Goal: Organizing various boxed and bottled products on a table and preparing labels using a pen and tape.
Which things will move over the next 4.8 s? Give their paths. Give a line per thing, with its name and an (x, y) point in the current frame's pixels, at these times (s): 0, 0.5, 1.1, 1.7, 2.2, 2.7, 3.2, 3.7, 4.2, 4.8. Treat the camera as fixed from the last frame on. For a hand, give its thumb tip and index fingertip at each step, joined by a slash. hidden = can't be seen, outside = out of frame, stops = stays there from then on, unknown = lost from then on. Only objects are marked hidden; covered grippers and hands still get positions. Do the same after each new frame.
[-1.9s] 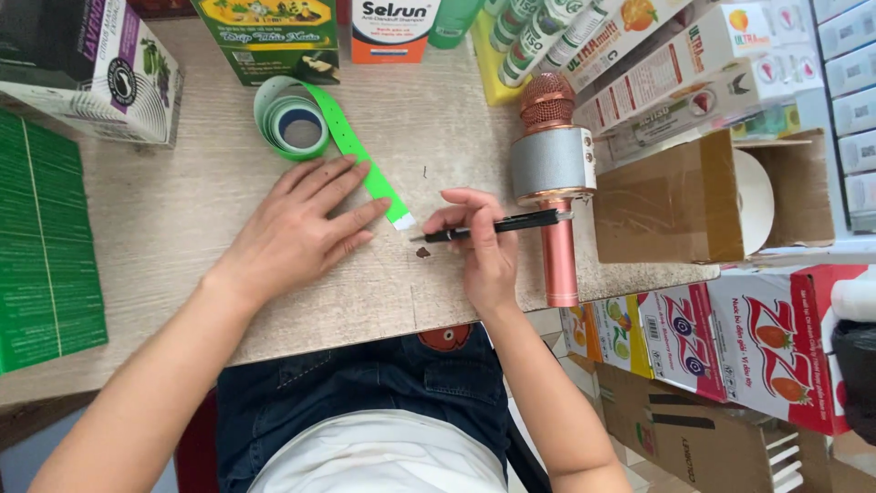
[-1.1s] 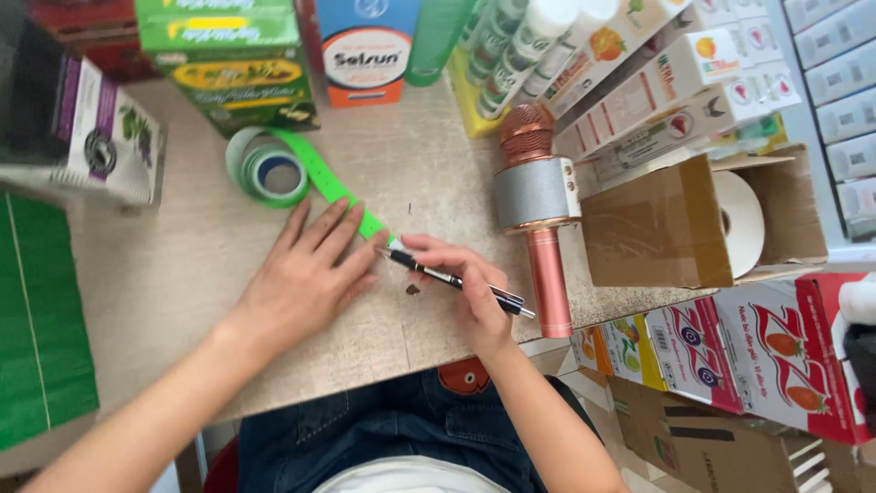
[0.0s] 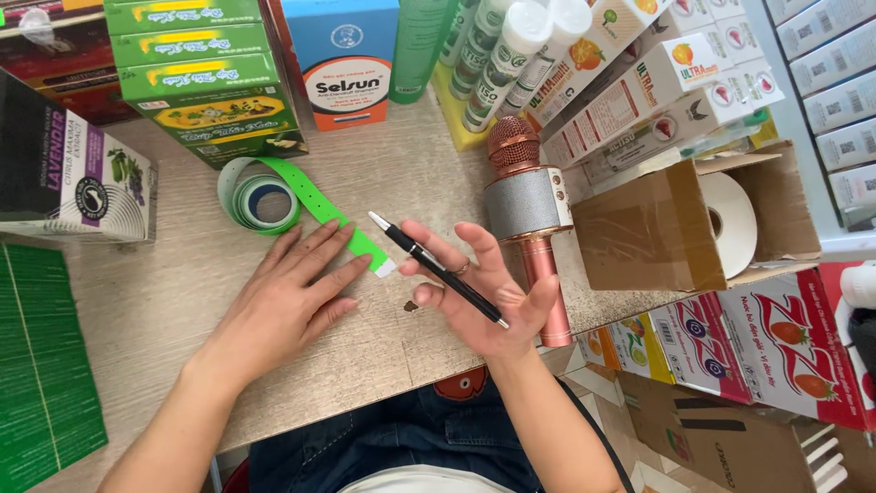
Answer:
black ballpoint pen: (438, 270) (437, 279) (452, 275) (457, 275) (458, 275) (461, 290) (378, 298) (365, 299) stops
right hand: (563, 278)/(469, 227) (574, 321)/(477, 223) (583, 278)/(481, 236) (589, 271)/(495, 220) (587, 275)/(491, 237) (582, 288)/(473, 315) (368, 370)/(366, 336) (460, 377)/(459, 367) (705, 291)/(758, 279) (683, 279)/(711, 265)

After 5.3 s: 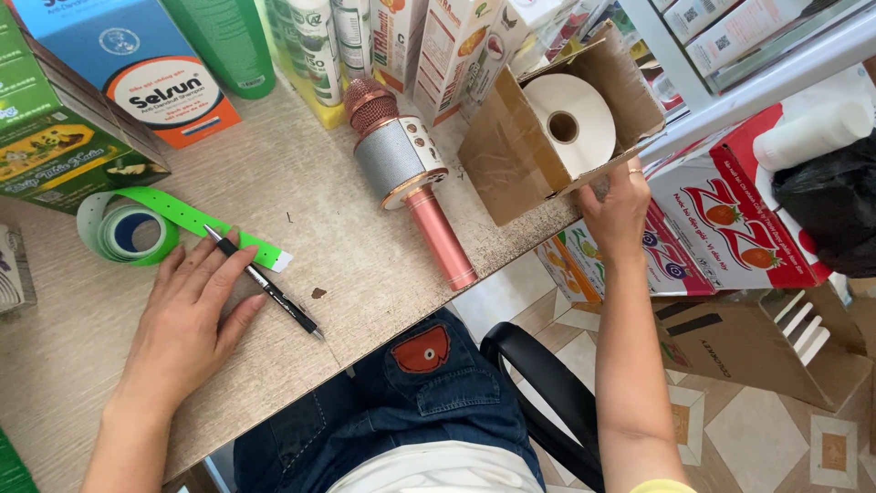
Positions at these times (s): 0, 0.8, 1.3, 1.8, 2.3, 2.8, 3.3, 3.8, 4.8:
black ballpoint pen: (264, 282) (264, 282) (264, 282) (264, 282) (264, 282) (264, 282) (264, 282) (258, 290) (290, 187)
bundle of small yellow boxes: hidden (520, 300) (530, 278) (477, 203) (524, 160) (523, 139) stops
open cardboard box with white paper roll: (558, 127) (558, 127) (558, 127) (558, 127) (611, 80) (601, 76) stops
left hand: (261, 303)/(250, 249) (262, 306)/(250, 253) (260, 302)/(250, 249) (259, 301)/(248, 248) (261, 301)/(251, 247) (258, 302)/(247, 247) (257, 305)/(244, 253) (251, 310)/(193, 235) (252, 309)/(231, 255)
right hand: (580, 177)/(597, 152) (536, 330)/(542, 307) (547, 314)/(563, 290) (478, 246)/(496, 226) (522, 200)/(544, 186) (506, 190)/(556, 172) (439, 260)/(453, 218) (281, 291)/(242, 285) (371, 128)/(287, 198)

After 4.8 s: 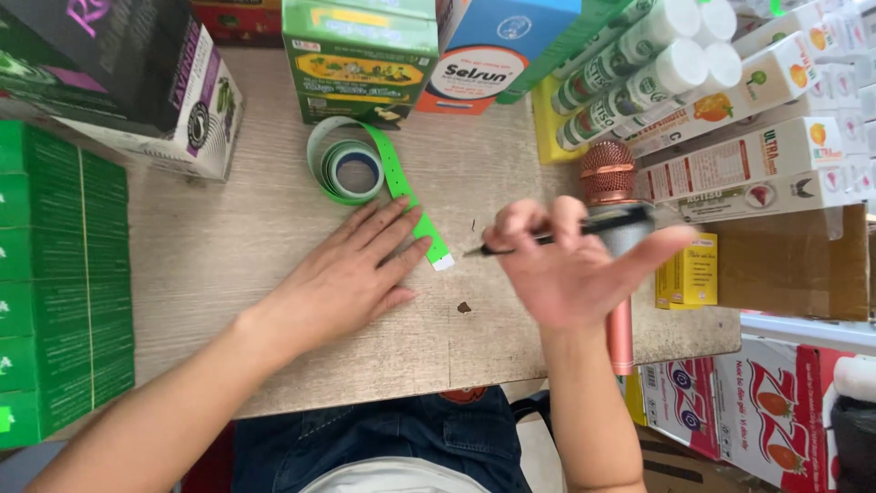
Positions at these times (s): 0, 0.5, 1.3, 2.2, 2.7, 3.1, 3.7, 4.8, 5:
black ballpoint pen: (558, 234) (590, 216) (593, 221) (606, 224) (603, 223) (601, 222) (593, 231) (579, 216) (577, 215)
roll of green label tape: (353, 168) (353, 168) (359, 165) (384, 189) (363, 176) (370, 184) (370, 184) (363, 169) (365, 163)
left hand: (413, 299)/(425, 239) (394, 242)/(395, 215) (448, 241)/(445, 220) (417, 226)/(400, 222) (427, 224)/(411, 221) (501, 414)/(504, 398) outside/(555, 492) (421, 227)/(432, 199) (414, 225)/(418, 193)
right hand: (681, 236)/(563, 250) (681, 232)/(599, 209) (630, 203)/(592, 189) (633, 206)/(604, 185) (629, 208)/(597, 186) (623, 204)/(591, 186) (702, 237)/(600, 188) (639, 196)/(588, 159) (634, 185)/(586, 160)

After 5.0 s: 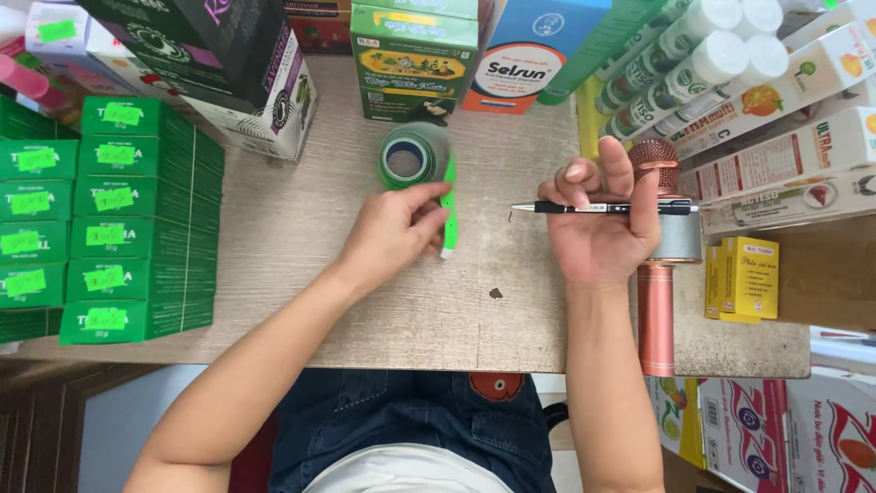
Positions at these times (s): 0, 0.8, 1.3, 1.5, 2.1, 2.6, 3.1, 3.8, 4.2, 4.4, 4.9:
black ballpoint pen: (604, 208) (568, 199) (571, 196) (570, 202) (550, 234) (580, 251) (562, 261) stops
roll of green label tape: (408, 157) (409, 158) (395, 165) (392, 170) (404, 177) stops
left hand: (449, 214)/(453, 186) (459, 234)/(446, 196) (456, 237)/(451, 189) (445, 243)/(445, 219) (462, 287)/(477, 240) (456, 295)/(477, 241) (445, 278)/(466, 243) (442, 271)/(461, 242) stops
right hand: (660, 179)/(612, 153) (646, 175)/(542, 170) (643, 172)/(546, 167) (575, 184)/(537, 177) (511, 216)/(500, 211) (520, 242)/(519, 246) (489, 250)/(504, 247) (486, 247)/(503, 243) (487, 246)/(505, 241) stops

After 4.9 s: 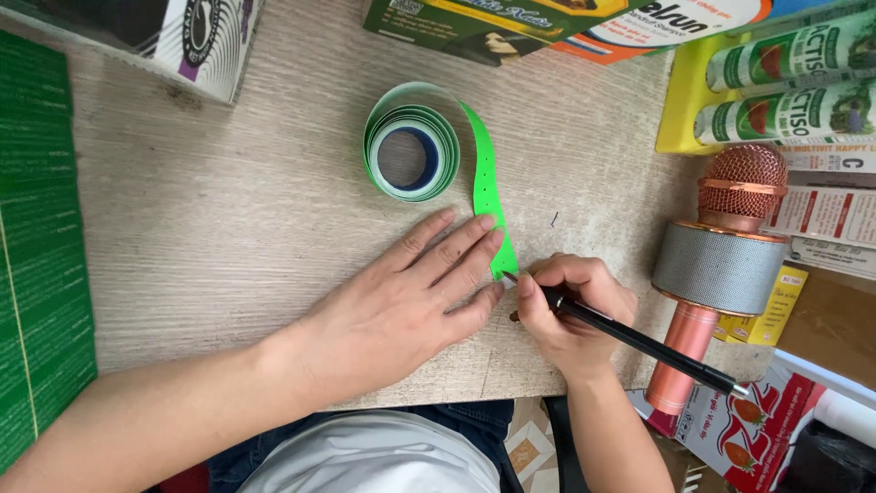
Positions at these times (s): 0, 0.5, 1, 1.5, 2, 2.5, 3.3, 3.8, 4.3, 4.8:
black ballpoint pen: (624, 333) (622, 335) (627, 332) (627, 334) (630, 334) (637, 332) (634, 328) (642, 328) (658, 306) (637, 314)
left hand: (449, 323)/(487, 279) (451, 323)/(488, 281) (451, 321)/(487, 279) (450, 322)/(487, 281) (452, 322)/(488, 281) (450, 323)/(489, 278) (452, 322)/(490, 282) (453, 320)/(492, 279) (452, 323)/(496, 282) (453, 329)/(506, 291)
right hand: (520, 275)/(545, 279) (518, 273)/(545, 278) (521, 275)/(544, 280) (525, 271)/(547, 278) (527, 270)/(549, 276) (534, 270)/(558, 274) (530, 268)/(555, 274) (533, 266)/(557, 272) (555, 262)/(579, 264) (541, 275)/(565, 280)

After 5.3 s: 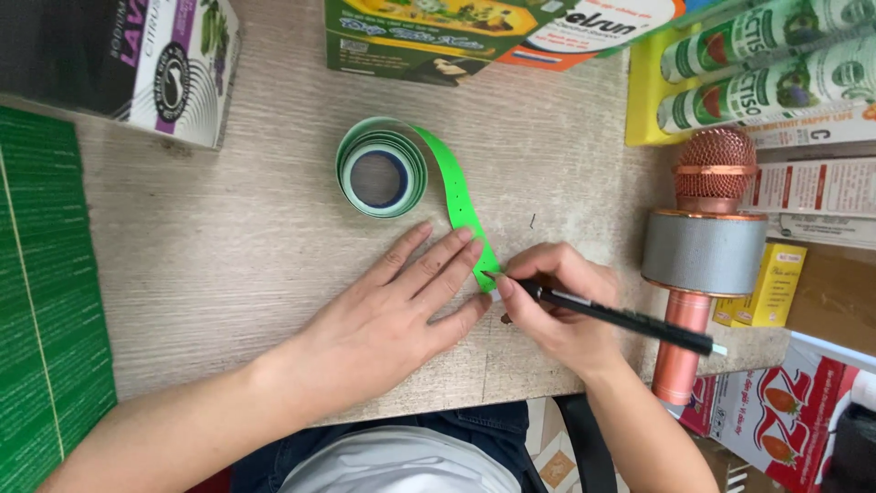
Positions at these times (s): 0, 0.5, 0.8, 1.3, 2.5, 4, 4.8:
right hand: (503, 278)/(518, 275) (491, 276)/(513, 276) (489, 276)/(511, 276) (494, 274)/(515, 273) (498, 271)/(519, 273) (509, 263)/(526, 265) (511, 262)/(528, 267)

